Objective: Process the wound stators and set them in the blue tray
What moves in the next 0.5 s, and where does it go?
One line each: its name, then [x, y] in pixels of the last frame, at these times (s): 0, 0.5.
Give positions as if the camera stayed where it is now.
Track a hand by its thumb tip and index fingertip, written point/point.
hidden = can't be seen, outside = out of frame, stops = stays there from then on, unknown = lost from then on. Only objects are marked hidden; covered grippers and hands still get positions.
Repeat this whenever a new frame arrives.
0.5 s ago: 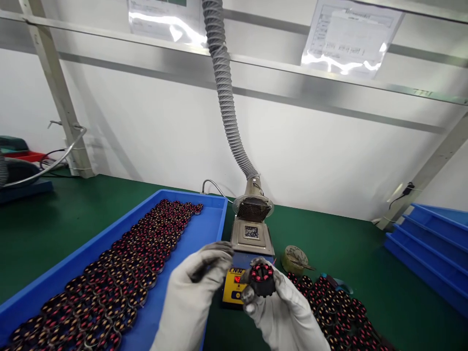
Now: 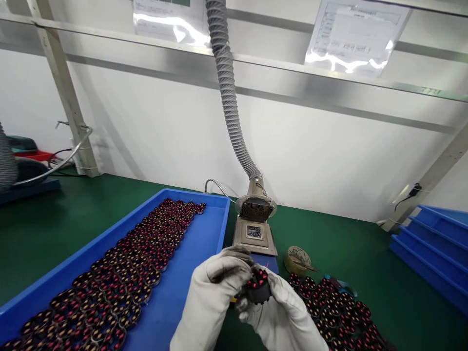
wound stator with red coils: [257, 286] [267, 271]
right hand: [267, 273]/[259, 269] [260, 282]/[272, 258]

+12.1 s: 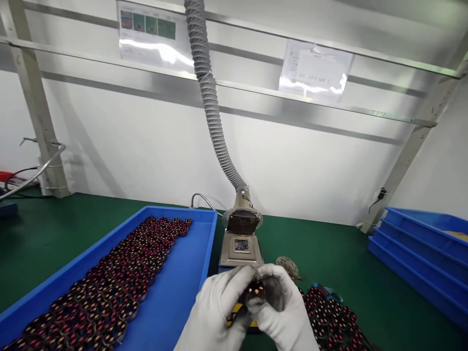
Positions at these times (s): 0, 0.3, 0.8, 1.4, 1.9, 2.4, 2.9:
wound stator with copper coils: [255, 293] [251, 304] [249, 293] [251, 290] [243, 291] [253, 294] [248, 297]
left hand: [245, 302]/[249, 272] [254, 311]/[257, 288] [240, 296]/[247, 279] [245, 307]/[247, 269] [235, 288]/[237, 276] [254, 316]/[250, 274] [233, 299]/[236, 289]
right hand: [255, 297]/[257, 277] [256, 310]/[256, 297] [258, 294]/[249, 269] [267, 284]/[251, 274] [250, 291]/[240, 275] [265, 282]/[248, 279] [261, 290]/[245, 280]

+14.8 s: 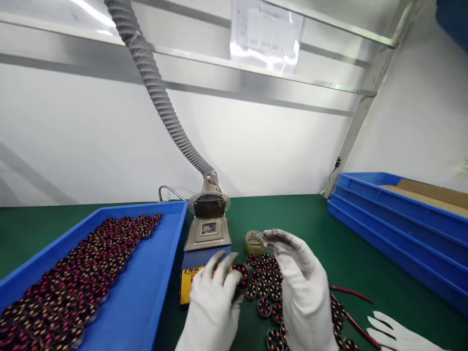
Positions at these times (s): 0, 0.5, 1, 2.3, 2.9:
wound stator with red coils: [240, 279] [217, 274] [203, 284] [187, 278] [182, 281]
left hand: [233, 284]/[241, 278] [194, 284]/[211, 258] [199, 287]/[206, 269] [171, 274]/[169, 275] [163, 266]/[162, 263]
right hand: [276, 251]/[274, 235] [189, 289]/[212, 248] [217, 266]/[217, 271] [196, 269]/[190, 263] [195, 281]/[186, 265]

